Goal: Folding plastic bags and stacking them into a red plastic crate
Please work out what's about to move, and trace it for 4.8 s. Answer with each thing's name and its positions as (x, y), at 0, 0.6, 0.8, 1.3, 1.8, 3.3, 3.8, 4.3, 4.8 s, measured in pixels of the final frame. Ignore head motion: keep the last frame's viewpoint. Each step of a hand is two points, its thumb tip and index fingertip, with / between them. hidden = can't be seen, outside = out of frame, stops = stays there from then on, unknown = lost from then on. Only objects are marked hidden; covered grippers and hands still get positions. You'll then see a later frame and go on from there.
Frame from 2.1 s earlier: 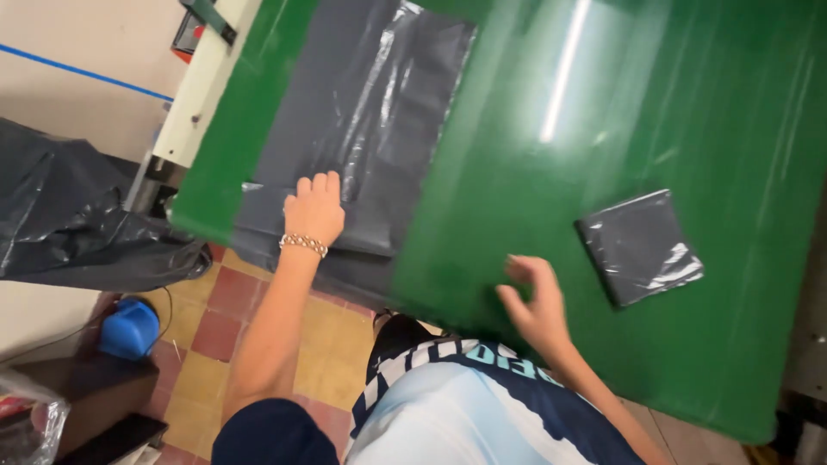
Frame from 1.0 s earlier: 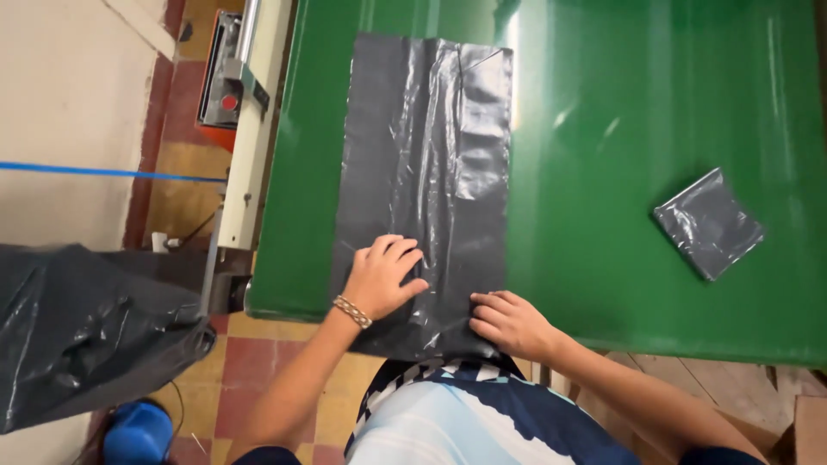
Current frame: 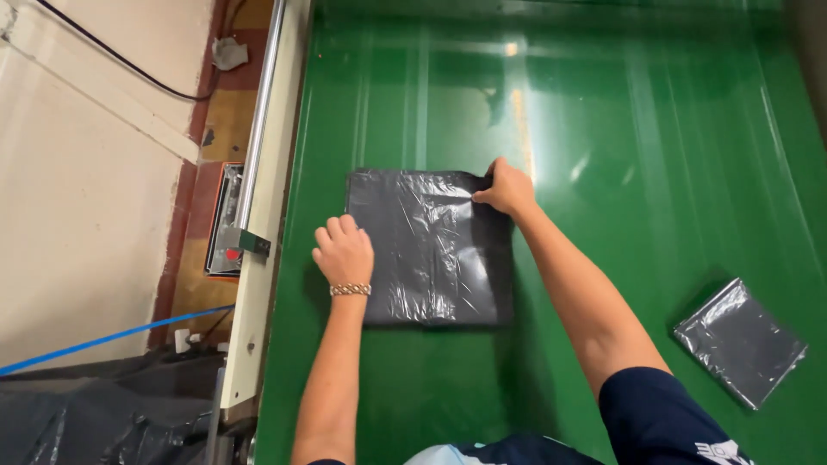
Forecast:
dark gray plastic bag: (430, 248) (422, 287) (421, 299) (429, 314) (477, 340) outside outside outside outside
folded dark gray plastic bag: (740, 342) (740, 342) (740, 342) (740, 342) (740, 342) (740, 341) (732, 338) outside outside
left hand: (360, 236)/(350, 231) (328, 250)/(346, 256) (371, 311)/(344, 274) (376, 341)/(373, 345) (430, 284)/(440, 314) (726, 297)/(710, 282) (724, 300)/(704, 281) outside outside
right hand: (474, 197)/(491, 175) (489, 317)/(477, 307) (488, 319)/(478, 312) (426, 364)/(403, 327) (481, 358)/(472, 369) (777, 357)/(817, 342) (771, 365)/outside outside outside

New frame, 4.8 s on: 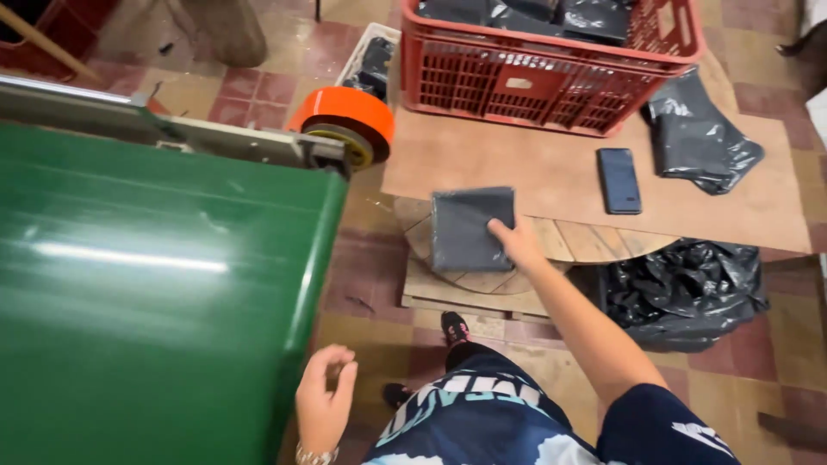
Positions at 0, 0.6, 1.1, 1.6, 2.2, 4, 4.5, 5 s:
dark gray plastic bag: (472, 230) (525, 179) (499, 194) stops
folded dark gray plastic bag: (472, 232) (524, 185) hidden hidden hidden hidden hidden hidden
left hand: (349, 366)/(347, 354) (408, 328)/(405, 323) (400, 386)/(396, 384) outside outside unknown
right hand: (491, 221)/(494, 210) (552, 176)/(562, 176) (399, 252)/(388, 237) (274, 421)/(261, 418) (220, 452)/(214, 452) (251, 332)/(248, 325) (248, 311)/(245, 302) (223, 321)/(213, 301)

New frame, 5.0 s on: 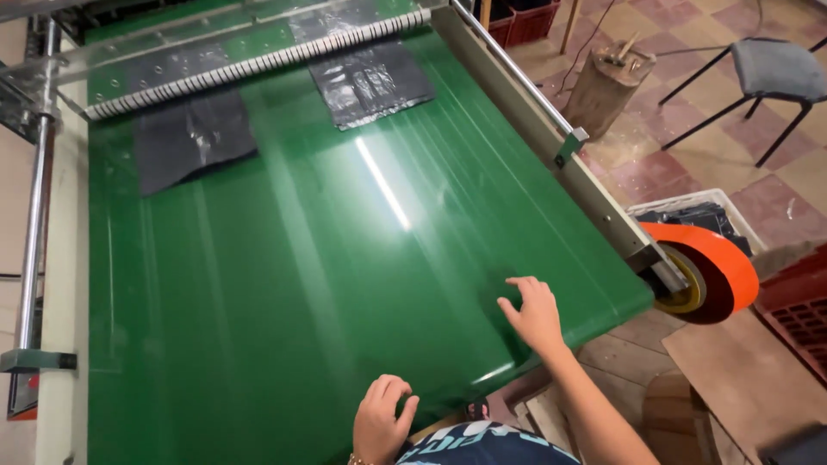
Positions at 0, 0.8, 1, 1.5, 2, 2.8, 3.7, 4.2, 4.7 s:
dark gray plastic bag: (368, 78) (442, 215) (459, 250) (458, 276) (439, 260) (449, 262) (438, 275) (457, 278) (482, 270)
left hand: (413, 397)/(408, 396) (472, 406)/(466, 355) (463, 388)/(473, 356) (458, 394)/(456, 393) (372, 226)/(364, 227) (353, 249)/(400, 247) (434, 305)/(401, 272) (450, 336)/(439, 338) (454, 261)/(442, 269)
right hand: (502, 301)/(508, 282) (538, 279)/(570, 266) (555, 312)/(585, 305) (584, 319)/(571, 325) (484, 176)/(469, 203) (476, 216)/(475, 215) (456, 269)/(459, 228) (450, 341)/(437, 318) (506, 282)/(500, 283)

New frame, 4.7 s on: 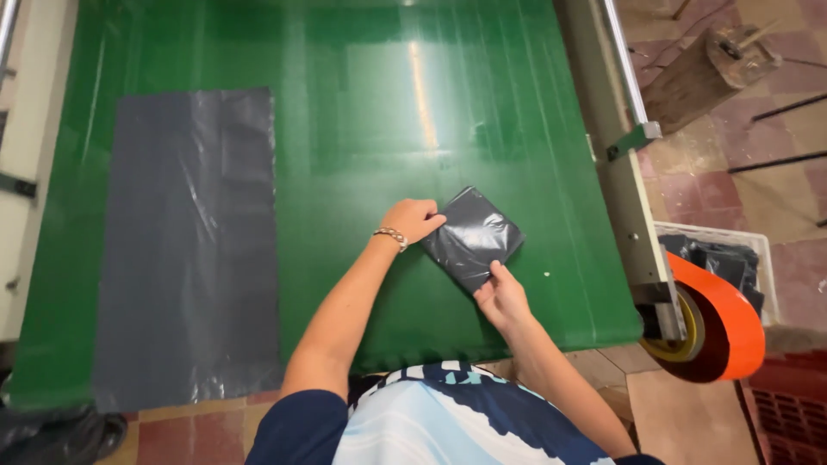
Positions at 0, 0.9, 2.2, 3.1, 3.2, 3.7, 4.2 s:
dark gray plastic bag: (190, 245) (160, 240) (180, 155) (154, 191) (157, 197) (208, 222) (255, 242)
left hand: (444, 219)/(429, 222) (147, 410)/(151, 355) (152, 128)/(170, 138) (126, 231)/(123, 238) (141, 259)/(136, 259) (166, 181)/(202, 217) (234, 232)/(219, 225)
right hand: (491, 259)/(485, 258) (261, 386)/(214, 366) (239, 103)/(236, 87) (202, 240)/(170, 198) (184, 264)/(141, 220) (235, 255)/(231, 263) (276, 261)/(297, 242)

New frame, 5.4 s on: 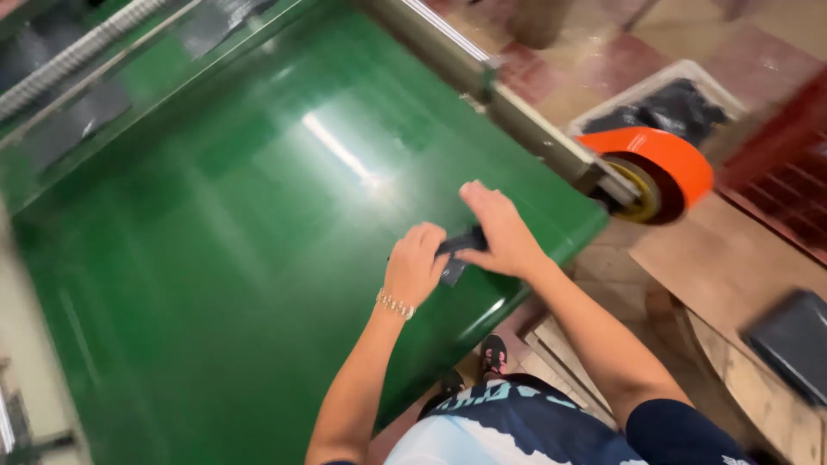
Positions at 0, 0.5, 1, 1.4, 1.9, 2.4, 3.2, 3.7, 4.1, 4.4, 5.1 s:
dark gray plastic bag: (460, 251) (635, 371) outside outside hidden hidden hidden hidden hidden hidden hidden
dark gray plastic bag: (457, 251) (672, 385) outside outside outside outside hidden hidden hidden hidden hidden
left hand: (446, 256)/(443, 238) (635, 336)/(626, 291) (777, 337)/(758, 336) (782, 323)/(762, 319) (770, 326)/(772, 311) (762, 331)/(764, 316) (435, 401)/(435, 392) (361, 418)/(354, 406) (362, 362)/(354, 357) (368, 338)/(353, 328) (367, 339)/(354, 330)
right hand: (455, 257)/(464, 190) (662, 370)/(673, 367) outside outside (808, 322)/outside (782, 322)/(812, 288) (498, 345)/(494, 324) (423, 345)/(416, 320) (422, 341)/(416, 322) (442, 302)/(434, 274) (455, 286)/(452, 256)

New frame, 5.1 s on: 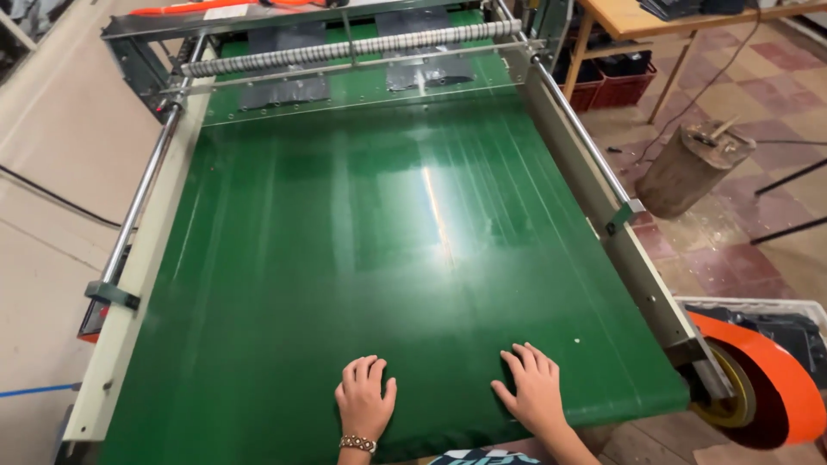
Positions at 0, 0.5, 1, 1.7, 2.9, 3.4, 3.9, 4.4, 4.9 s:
dark gray plastic bag: hidden hidden hidden (432, 99) (484, 278) (479, 318) (456, 314) (456, 311) (462, 326)
left hand: (390, 381)/(384, 365) (390, 380)/(384, 366) (392, 380)/(382, 367) (440, 408)/(433, 388) (469, 448)/(470, 391) (458, 448)/(459, 441) (389, 263)/(381, 260) (436, 283)/(438, 284) (390, 316)/(400, 316)
right hand: (493, 383)/(504, 353) (495, 381)/(504, 353) (497, 385)/(505, 357) (487, 401)/(497, 353) (540, 440)/(533, 374) (604, 425)/(599, 416) (482, 242)/(482, 233) (477, 253)/(480, 244) (523, 335)/(514, 332)

